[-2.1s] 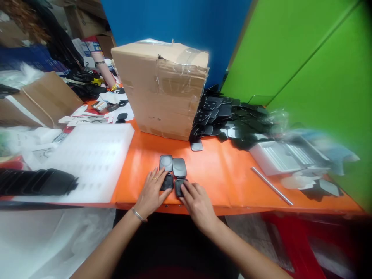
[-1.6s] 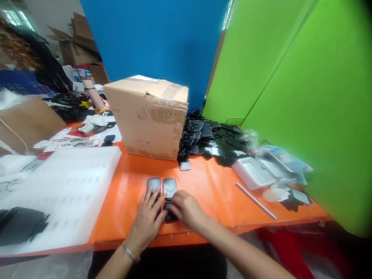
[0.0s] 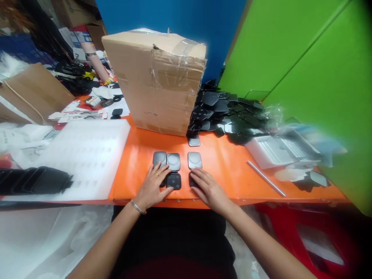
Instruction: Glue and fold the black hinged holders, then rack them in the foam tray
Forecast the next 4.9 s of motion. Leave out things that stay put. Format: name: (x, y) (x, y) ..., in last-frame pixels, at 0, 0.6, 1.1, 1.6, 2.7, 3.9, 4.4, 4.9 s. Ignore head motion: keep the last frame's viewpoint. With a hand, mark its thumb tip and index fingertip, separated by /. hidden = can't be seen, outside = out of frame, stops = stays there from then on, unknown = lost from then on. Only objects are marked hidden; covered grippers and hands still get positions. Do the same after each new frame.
black hinged holder: (195, 169) (187, 171) stops
black hinged holder: hidden hidden hidden (219, 137) (204, 171) (202, 168) stops
black hinged holder: hidden hidden hidden hidden hidden (221, 158) (217, 165) (215, 171)
left hand: (172, 187)/(172, 170) (169, 186)/(172, 169) (184, 188)/(190, 174) (186, 188)/(188, 170) (186, 187)/(189, 170) (190, 185)/(190, 169) (206, 187)/(207, 170) (210, 189)/(212, 171)
right hand: (193, 187)/(189, 173) (185, 175)/(184, 163) (198, 122)/(194, 111) (218, 140)/(213, 136) (194, 144)/(195, 142) (240, 172)/(234, 170) (218, 177)/(216, 166) (222, 174)/(213, 172)

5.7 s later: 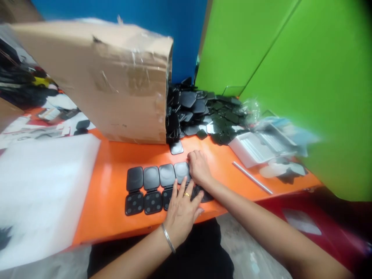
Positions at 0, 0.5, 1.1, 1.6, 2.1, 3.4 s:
black hinged holder: (202, 186) (201, 179) stops
black hinged holder: hidden (190, 128) (226, 106) (198, 168) (226, 176) (215, 180)
left hand: (203, 206)/(204, 190) (166, 202)/(174, 188) (164, 201)/(170, 189) (198, 181)/(203, 177) (206, 201)/(210, 189) (212, 195)/(205, 173)
right hand: (190, 158)/(187, 159) (194, 114)/(193, 122) (226, 91)/(229, 95) (218, 155)/(218, 161) (229, 166)/(226, 160) (200, 169)/(198, 155)

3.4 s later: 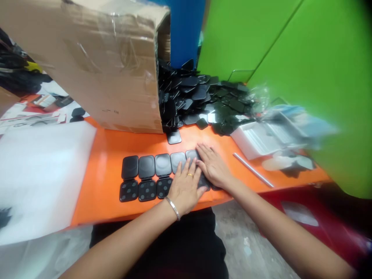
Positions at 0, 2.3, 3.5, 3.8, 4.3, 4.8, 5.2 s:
small translucent glue bottle: (276, 164) hidden (247, 166) (308, 176) (295, 159) (277, 157) (273, 159)
left hand: (208, 188)/(202, 166) (124, 203)/(121, 177) (125, 203)/(122, 180) (125, 199)/(124, 177) stops

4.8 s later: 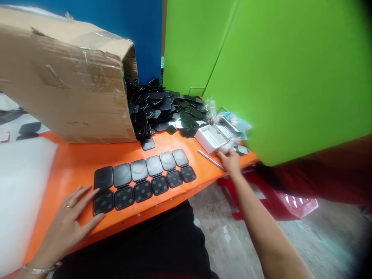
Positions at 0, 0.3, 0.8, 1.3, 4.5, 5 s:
long silver strip: (211, 160) (209, 158) (225, 169) (218, 164) (225, 166) (225, 166)
left hand: (100, 211)/(97, 191) (100, 212)/(98, 190) (100, 211)/(98, 190) (117, 181)/(119, 165) (208, 146)/(214, 142) (207, 146)/(214, 143)
right hand: (218, 151)/(223, 153) (220, 161)/(220, 160) (228, 179)/(228, 182) (223, 170)/(224, 177) (223, 147)/(220, 144) (209, 136)/(211, 135)

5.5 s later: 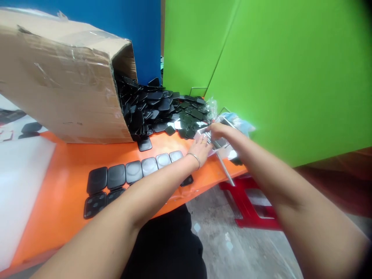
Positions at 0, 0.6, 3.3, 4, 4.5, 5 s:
left hand: (205, 150)/(211, 144) (205, 150)/(211, 145) (210, 149)/(212, 146) (207, 148)/(211, 146) (226, 167)/(224, 168) (224, 164)/(220, 167)

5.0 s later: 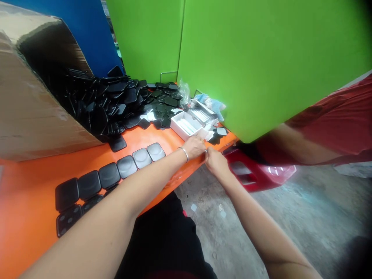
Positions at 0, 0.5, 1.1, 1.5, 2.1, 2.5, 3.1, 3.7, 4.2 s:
long silver strip: (206, 151) (204, 152) (203, 150) (203, 146) (199, 144) stops
short silver piece: hidden hidden hidden (220, 173) (208, 175) (189, 176) (164, 211) (152, 207) (150, 209)
left hand: (202, 147)/(199, 150) (202, 149)/(199, 150) (202, 149)/(199, 150) (202, 149)/(206, 147) (197, 160)/(202, 158) (193, 181)/(193, 169) (169, 214)/(169, 200) (157, 207)/(157, 196) (157, 210)/(155, 203)
right hand: (205, 151)/(205, 153) (205, 152)/(207, 157) (213, 167)/(211, 168) (220, 174)/(218, 172) (208, 171)/(208, 169) (197, 163)/(196, 166) unknown

